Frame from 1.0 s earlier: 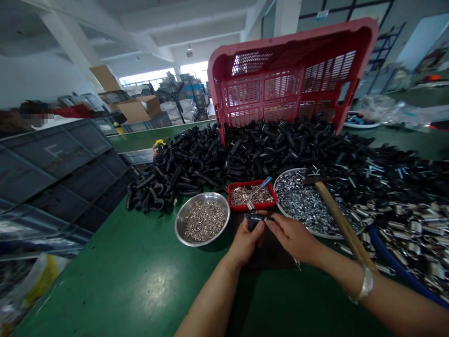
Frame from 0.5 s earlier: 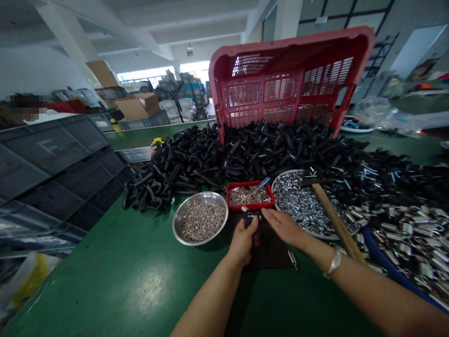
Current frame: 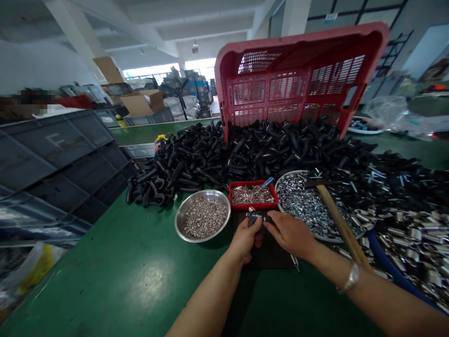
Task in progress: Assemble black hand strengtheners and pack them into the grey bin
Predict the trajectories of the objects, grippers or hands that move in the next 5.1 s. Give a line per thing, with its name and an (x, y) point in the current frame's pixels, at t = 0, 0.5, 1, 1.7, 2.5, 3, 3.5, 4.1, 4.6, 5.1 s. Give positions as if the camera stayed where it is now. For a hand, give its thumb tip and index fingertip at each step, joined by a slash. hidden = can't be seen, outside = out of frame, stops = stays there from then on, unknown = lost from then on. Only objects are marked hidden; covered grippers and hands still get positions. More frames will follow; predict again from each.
hammer with wooden handle: (340, 222) (340, 222) (340, 222) (356, 232) (348, 253) (350, 254) (327, 257) (320, 248) (341, 238) (362, 228)
black strengthener handle with spring attached: (255, 220) (259, 226) (262, 229) (261, 229) (261, 229) (261, 229) (261, 227) (259, 227) (261, 217) (279, 219)
left hand: (264, 217)/(259, 222) (276, 234)/(263, 225) (270, 245)/(257, 223) (244, 194)/(243, 192) (251, 205)/(255, 205) (261, 214)/(258, 215) (268, 237)/(256, 217) (267, 239)/(253, 222) (279, 231)/(254, 209) (172, 192)/(176, 191)
right hand: (264, 218)/(268, 224) (271, 220)/(276, 246) (272, 228)/(270, 223) (335, 211)/(331, 211) (339, 253)/(330, 233) (337, 252)/(328, 233) (322, 264)/(307, 234) (313, 254)/(299, 225) unknown

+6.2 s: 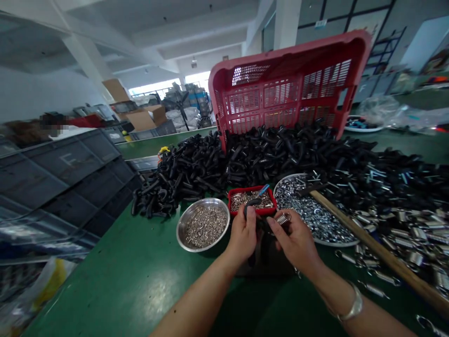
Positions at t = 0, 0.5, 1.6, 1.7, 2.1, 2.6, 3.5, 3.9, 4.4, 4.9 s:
black strengthener handle with spring attached: (275, 227) (266, 224) (267, 236) (268, 239) (263, 230) (262, 238) (263, 244) stops
black curved plastic handle: (250, 207) (257, 219) (263, 236) (263, 239) (260, 231) (257, 235) (248, 247) stops
left hand: (250, 207)/(256, 215) (253, 217)/(261, 224) (260, 228)/(265, 240) (261, 230)/(266, 244) (283, 244)/(259, 217) (276, 255)/(253, 215) (245, 199)/(244, 199) (254, 211)/(251, 211) (258, 224)/(255, 224) (259, 226)/(255, 226)
right hand: (270, 220)/(275, 220) (260, 227)/(260, 222) (261, 241)/(263, 238) (262, 243)/(266, 244) (262, 218)/(258, 223) (265, 202)/(268, 207) (263, 200)/(262, 201) (276, 222)/(275, 225) (274, 224)/(273, 226) (280, 234)/(272, 227)

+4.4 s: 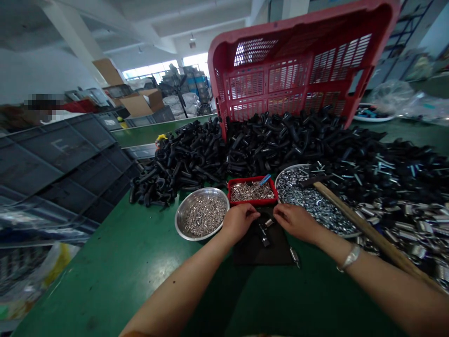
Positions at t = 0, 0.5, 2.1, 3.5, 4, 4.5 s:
black strengthener handle with spring attached: (263, 234) (263, 234) (255, 214) hidden hidden (253, 220)
black curved plastic handle: (255, 227) (255, 227) (252, 223) (248, 244) (248, 244) (256, 231)
left hand: (258, 214)/(256, 214) (259, 216)/(255, 216) (259, 217)/(253, 222) (205, 212)/(206, 212) (206, 211)/(206, 211) (244, 216)/(245, 216)
right hand: (275, 215)/(274, 216) (281, 224)/(272, 218) (271, 216)/(267, 217) unknown

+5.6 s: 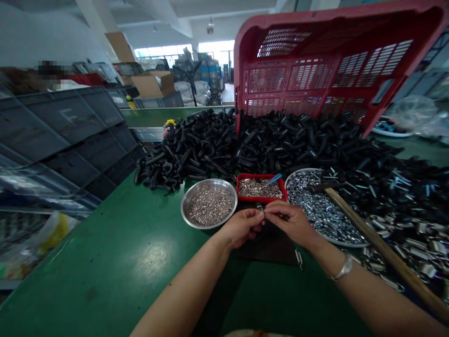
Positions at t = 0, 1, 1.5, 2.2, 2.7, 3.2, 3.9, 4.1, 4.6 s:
left hand: (267, 214)/(262, 220) (228, 202)/(228, 202) (259, 219)/(259, 218) (250, 216)/(253, 215) (263, 216)/(266, 215) stops
right hand: (267, 214)/(263, 214) (268, 218)/(267, 221) (268, 219)/(267, 222) (271, 222)/(267, 223) (279, 236)/(267, 223) stops

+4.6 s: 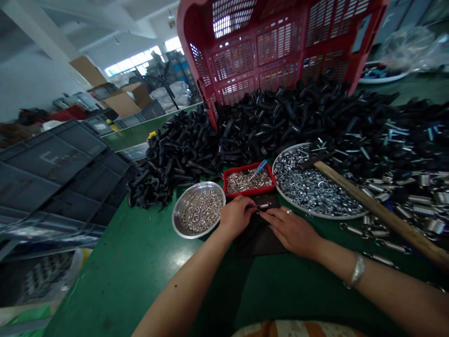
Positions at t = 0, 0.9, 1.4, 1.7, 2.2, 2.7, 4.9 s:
left hand: (254, 209)/(254, 207) (253, 212)/(256, 210) (258, 216)/(273, 202) (256, 218)/(271, 202) (253, 212)/(260, 209) (254, 210)/(256, 208) (259, 236)/(260, 214)
right hand: (274, 226)/(260, 214) (275, 227)/(261, 215) (276, 227)/(263, 216) (275, 227)/(263, 216) (275, 227)/(262, 215) (274, 226)/(262, 214) (384, 211)/(364, 202)

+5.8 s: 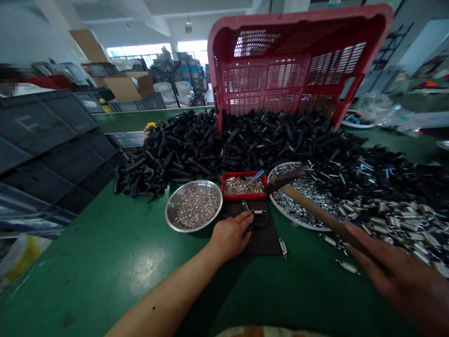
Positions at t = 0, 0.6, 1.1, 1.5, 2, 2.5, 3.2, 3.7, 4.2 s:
hammer with wooden handle: (330, 222) (301, 229) (301, 231) (348, 199) (367, 198) stops
black strengthener handle with spring attached: (248, 210) (243, 214) (244, 216) (174, 260) (164, 260) stops
black curved plastic handle: (255, 223) (247, 227) (246, 226) (174, 271) (166, 268) (166, 268) hidden hidden hidden
steel coil spring: (283, 247) (283, 247) (283, 247) (283, 247) (283, 248) (286, 234) (291, 232) (300, 227) (330, 208)
black plastic handle piece: hidden hidden hidden hidden hidden hidden hidden (235, 169) (252, 145)
left hand: (250, 234)/(254, 216) (248, 234)/(239, 211) (249, 234)/(241, 210) (178, 272)/(168, 256) (231, 245)/(230, 231) (253, 175)/(252, 172) (249, 170)/(246, 167) (246, 170)/(244, 169) (245, 133)/(249, 141)
right hand: (352, 255)/(340, 227) (329, 254)/(313, 228) (330, 254)/(313, 230) (362, 213)/(358, 199) (295, 249)/(279, 241) (288, 238)/(281, 230) (288, 235)/(284, 232) (297, 229)/(293, 224) (332, 206)/(326, 204)

